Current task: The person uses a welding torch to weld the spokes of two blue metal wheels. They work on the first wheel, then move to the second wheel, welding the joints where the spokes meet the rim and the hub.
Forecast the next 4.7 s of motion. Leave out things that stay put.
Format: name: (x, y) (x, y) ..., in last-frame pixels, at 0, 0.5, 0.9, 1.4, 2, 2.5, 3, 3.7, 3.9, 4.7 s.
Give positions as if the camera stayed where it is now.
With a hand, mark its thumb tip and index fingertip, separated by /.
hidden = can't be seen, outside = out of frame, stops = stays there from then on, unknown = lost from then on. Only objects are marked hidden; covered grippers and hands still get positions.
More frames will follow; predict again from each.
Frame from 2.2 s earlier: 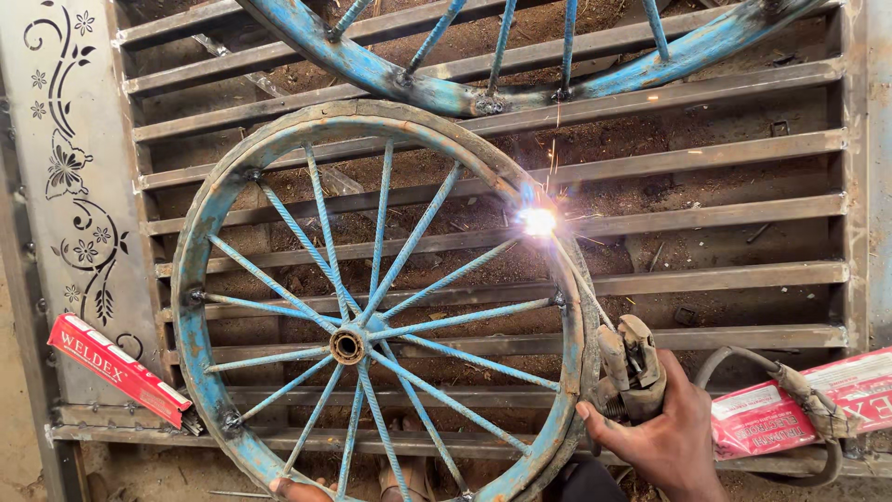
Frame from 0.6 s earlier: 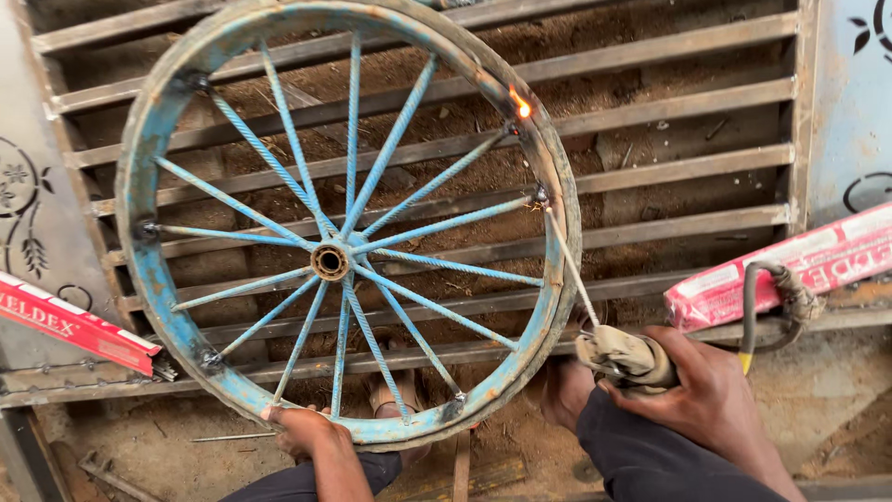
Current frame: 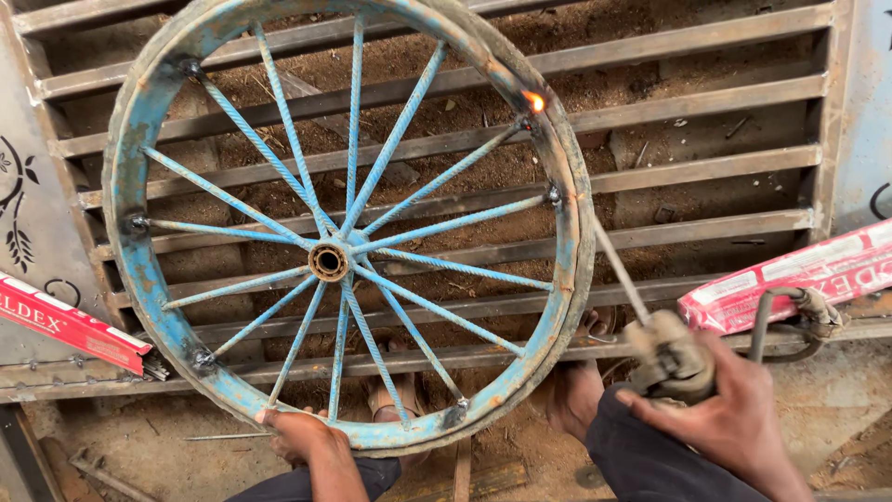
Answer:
welding electrode holder with rod: (672, 357) (664, 360) (661, 344) (659, 333) (649, 329) (658, 331) stops
right hand: (631, 395)/(672, 339) (629, 398)/(665, 334) (618, 381)/(655, 327) (617, 370)/(652, 321) (609, 368)/(645, 313) (615, 368)/(645, 314) (614, 366)/(641, 314) (617, 367)/(645, 306) (614, 365)/(639, 309) (614, 368)/(644, 301)

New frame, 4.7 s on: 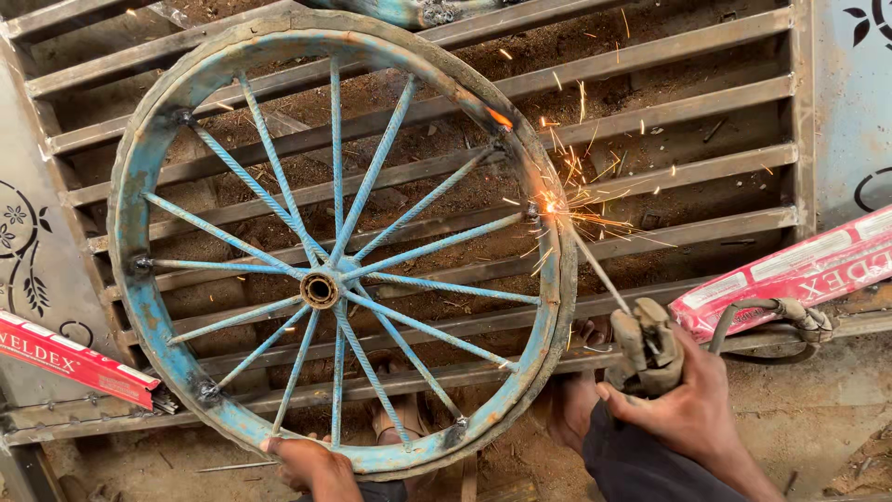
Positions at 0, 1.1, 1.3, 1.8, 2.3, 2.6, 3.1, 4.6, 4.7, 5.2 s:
welding electrode holder with rod: (648, 349) (640, 349) (638, 349) (648, 351) (635, 348) (642, 348) (632, 348) (620, 348) (618, 358) (608, 350)
right hand: (605, 390)/(633, 322) (602, 391)/(625, 334) (600, 391)/(624, 336) (605, 392)/(634, 326) (598, 386)/(620, 336) (599, 386)/(628, 329) (597, 387)/(626, 343) (585, 385)/(618, 338) (587, 388)/(616, 334) (579, 382)/(611, 335)

